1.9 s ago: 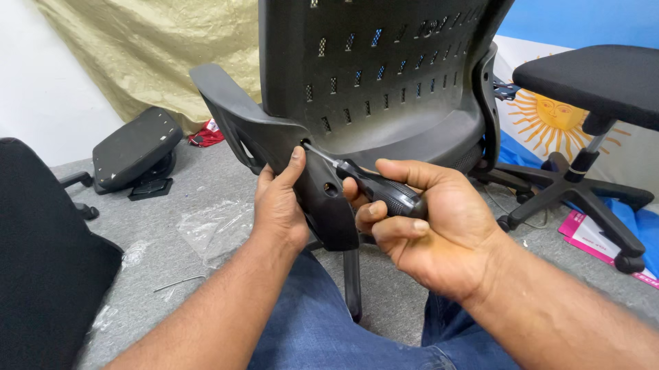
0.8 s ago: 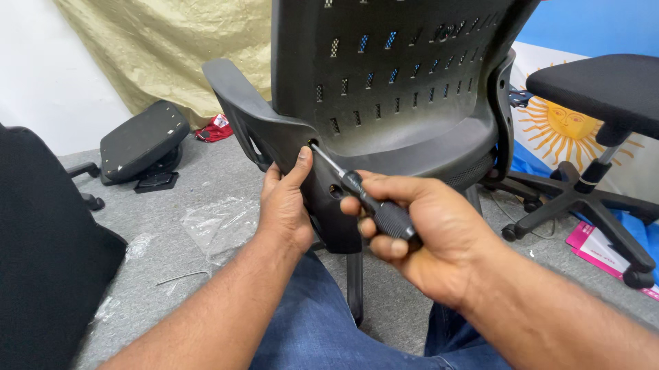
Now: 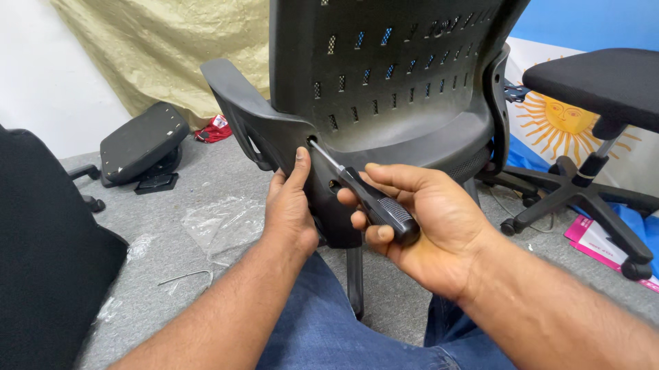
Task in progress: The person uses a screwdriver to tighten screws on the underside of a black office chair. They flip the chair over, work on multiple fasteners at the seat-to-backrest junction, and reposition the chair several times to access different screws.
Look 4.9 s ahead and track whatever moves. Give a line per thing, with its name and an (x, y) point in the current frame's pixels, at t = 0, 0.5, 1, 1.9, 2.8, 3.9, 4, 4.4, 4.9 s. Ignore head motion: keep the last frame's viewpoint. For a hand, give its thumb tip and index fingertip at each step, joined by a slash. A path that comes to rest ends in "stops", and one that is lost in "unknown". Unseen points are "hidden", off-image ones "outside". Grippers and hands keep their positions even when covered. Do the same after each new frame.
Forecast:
black-handled screwdriver: (364, 193) (359, 197) (369, 203) (481, 189) (494, 185) (505, 174) (505, 171) (504, 162) (509, 169)
black office chair with perforated backrest: (386, 113) (377, 113) (364, 114) (344, 122) (343, 119) stops
left hand: (302, 149)/(306, 153) (290, 147)/(292, 155) (237, 130)/(248, 140) (386, 158)/(394, 174) (395, 170)/(403, 181) (392, 176)/(404, 181) stops
right hand: (377, 169)/(359, 186) (355, 200)/(350, 188) (364, 206)/(366, 194) (474, 195)/(470, 181) (493, 178)/(483, 180) (509, 160)/(501, 165) (518, 150)/(507, 156) (496, 161)/(499, 160) (520, 157)/(514, 161)

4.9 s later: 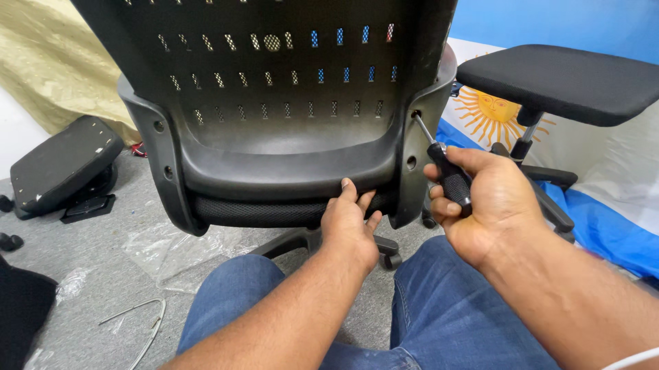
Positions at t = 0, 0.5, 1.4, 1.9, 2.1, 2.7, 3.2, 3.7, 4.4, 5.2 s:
black-handled screwdriver: (443, 164) (441, 166) (437, 170) (433, 160) (441, 164) (450, 151) (454, 157) (454, 152) (452, 152) (455, 207)
left hand: (345, 181)/(356, 184) (349, 183)/(359, 187) (350, 185)/(361, 187) (351, 185)/(362, 189) (358, 171)/(362, 180) (364, 161)/(368, 183) (364, 170)/(365, 181) (370, 174)/(369, 181) (365, 174)/(370, 188) (409, 154)/(426, 170)
right hand: (450, 153)/(446, 157) (445, 154)/(438, 159) (439, 164)/(435, 170) (430, 161)/(431, 155) (459, 154)/(441, 155) (461, 149)/(455, 156) (459, 157)/(457, 163) (465, 152)/(459, 158) (465, 138)/(444, 142) (465, 213)/(458, 199)

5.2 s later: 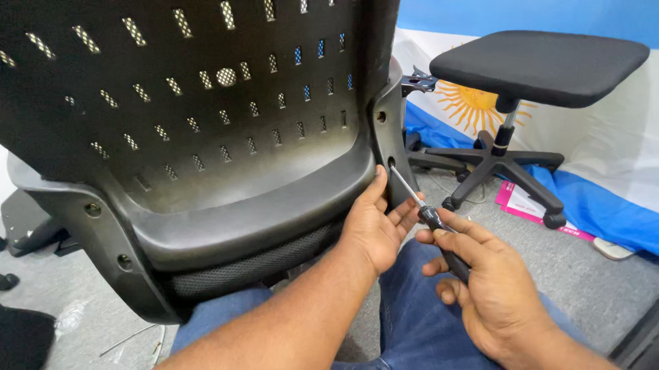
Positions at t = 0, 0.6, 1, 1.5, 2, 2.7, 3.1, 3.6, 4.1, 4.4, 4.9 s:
black-handled screwdriver: (432, 221) (431, 206) (435, 220) (442, 223) (428, 225) (431, 212) (437, 217) (437, 218) (432, 205) (421, 178) (428, 161)
left hand: (380, 167)/(402, 178) (390, 175)/(392, 187) (385, 177)/(393, 192) (387, 176)/(398, 190) (377, 170)/(402, 183) (372, 175)/(396, 186) (373, 173)/(399, 185) (373, 174)/(398, 187) (371, 175)/(401, 185) (372, 178)/(406, 189) (371, 180)/(399, 189)
right hand: (442, 229)/(437, 210) (437, 219)/(438, 199) (443, 210)/(425, 216) (448, 206)/(427, 208) (434, 209)/(401, 223) (429, 206)/(423, 204) (434, 203)/(417, 203) (439, 205)/(427, 209) (437, 201)/(430, 196) (422, 173)/(411, 165) (438, 149)/(420, 159)

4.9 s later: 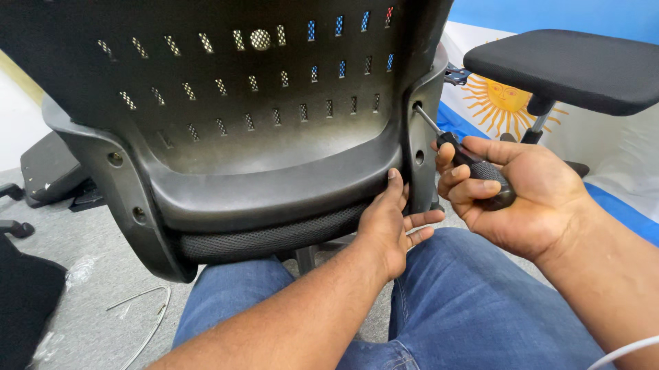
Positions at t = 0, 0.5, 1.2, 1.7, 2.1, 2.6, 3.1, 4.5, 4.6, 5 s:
black-handled screwdriver: (460, 155) (454, 167) (450, 169) (459, 170) (471, 152) (471, 147) (476, 146) (472, 150) (476, 153) (482, 145)
left hand: (395, 170)/(421, 183) (396, 173)/(417, 188) (394, 175)/(414, 189) (448, 131)/(453, 162) (453, 108)/(460, 136) (461, 110)/(464, 141) (465, 114)/(462, 142) (471, 124)/(470, 144) (471, 128)/(470, 145) (475, 118)/(474, 137)
right hand: (473, 143)/(452, 152) (459, 147)/(446, 150) (461, 149)/(442, 152) (469, 143)/(455, 153) (509, 134)/(462, 153) (520, 125)/(466, 143) (540, 122)/(469, 142) (514, 131)/(470, 155) (519, 129)/(474, 150) (536, 122)/(483, 144)

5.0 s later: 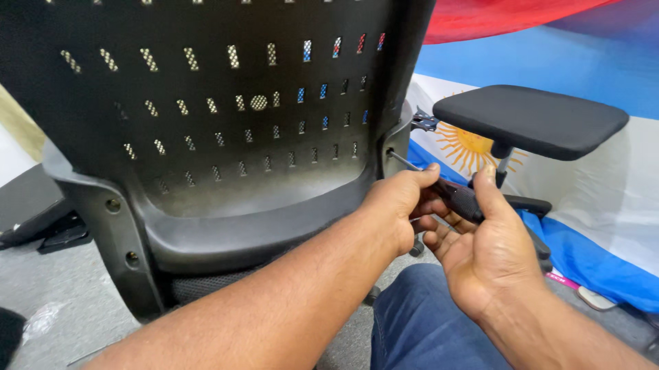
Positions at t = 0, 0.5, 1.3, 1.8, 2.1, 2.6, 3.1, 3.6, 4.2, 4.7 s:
black-handled screwdriver: (443, 189) (448, 191) (445, 186) (439, 190) (435, 189) (431, 198) (427, 196) (413, 204) (317, 240) (331, 245)
black office chair with perforated backrest: (261, 173) (261, 173) (261, 173) (261, 173) (261, 173) (261, 173) (261, 173) (261, 173) (246, 179) (262, 170)
left hand: (437, 164)/(437, 181) (440, 165)/(442, 182) (436, 163)/(436, 190) (428, 170)/(431, 187) (426, 162)/(430, 186) (425, 167)/(425, 196) (414, 168)/(422, 187) (388, 169)/(400, 178) (292, 224)/(288, 202) (256, 216)/(230, 190)
right hand: (485, 172)/(443, 189) (478, 178)/(450, 196) (466, 173)/(446, 188) (479, 171)/(442, 187) (469, 181)/(439, 191) (450, 195)/(432, 199) (457, 194)/(432, 198) (433, 201)/(412, 210) (329, 243)/(320, 255) (342, 244)/(337, 261)

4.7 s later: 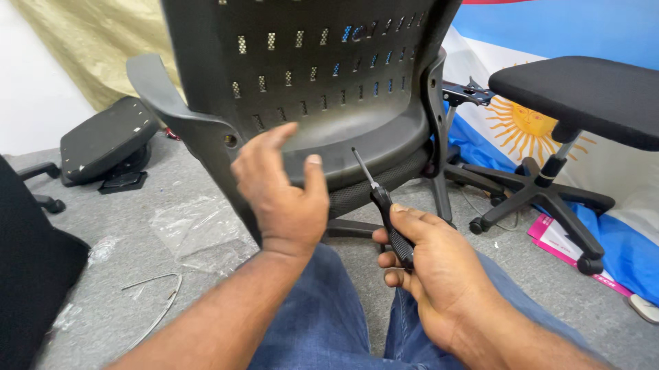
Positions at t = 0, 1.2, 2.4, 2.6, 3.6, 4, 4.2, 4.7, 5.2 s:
black-handled screwdriver: (384, 205) (313, 201) (294, 176) (292, 176) (300, 193) (326, 170) (318, 173) (311, 180) (307, 185)
left hand: (312, 167)/(291, 136) (256, 142)/(239, 132) (237, 132)/(235, 129) stops
right hand: (396, 204)/(387, 221) (336, 196)/(304, 210) (311, 182)/(301, 177) (313, 175)/(305, 177) (315, 180)/(304, 196) (364, 147)/(326, 162) (349, 157)/(319, 173) (358, 146)/(302, 169) (330, 173)/(314, 190)

